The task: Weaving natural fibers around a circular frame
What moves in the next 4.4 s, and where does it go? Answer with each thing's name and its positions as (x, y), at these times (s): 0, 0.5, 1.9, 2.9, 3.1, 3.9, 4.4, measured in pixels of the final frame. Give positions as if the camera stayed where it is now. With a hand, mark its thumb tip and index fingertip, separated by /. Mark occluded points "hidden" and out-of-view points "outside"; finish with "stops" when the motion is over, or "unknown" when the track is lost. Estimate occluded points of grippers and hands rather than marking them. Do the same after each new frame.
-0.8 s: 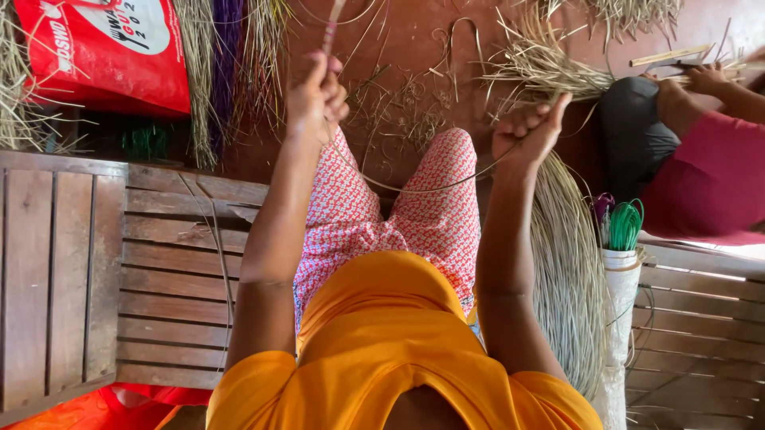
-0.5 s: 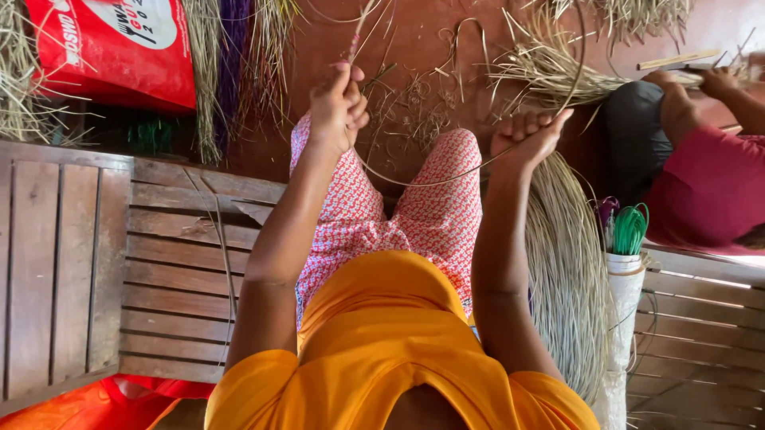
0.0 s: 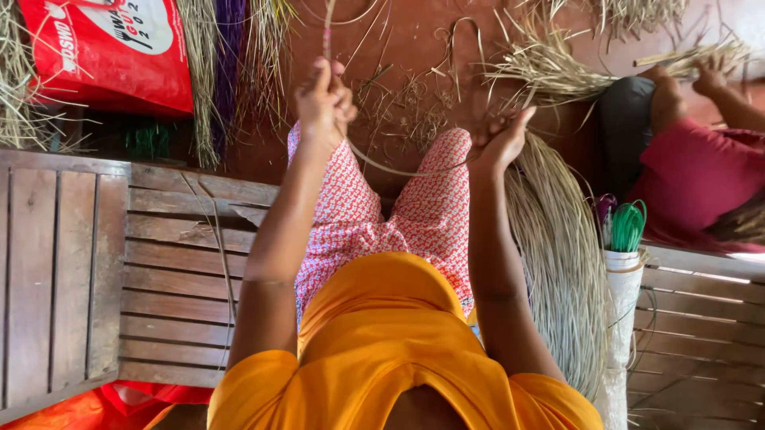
thin circular cane frame with purple binding: (424, 72) (365, 124) (417, 155) (401, 188) stops
left hand: (324, 60)/(341, 69) (303, 76)/(304, 67) (347, 107)/(349, 115) (345, 179)/(331, 191) (346, 175)/(327, 188) (355, 169)/(322, 181) (360, 159)/(324, 170)
right hand: (532, 108)/(507, 117) (431, 173)/(429, 166) (526, 129)/(508, 151) (445, 182)/(469, 197) (442, 180)/(464, 194) (436, 182)/(469, 190) (439, 170)/(467, 180)

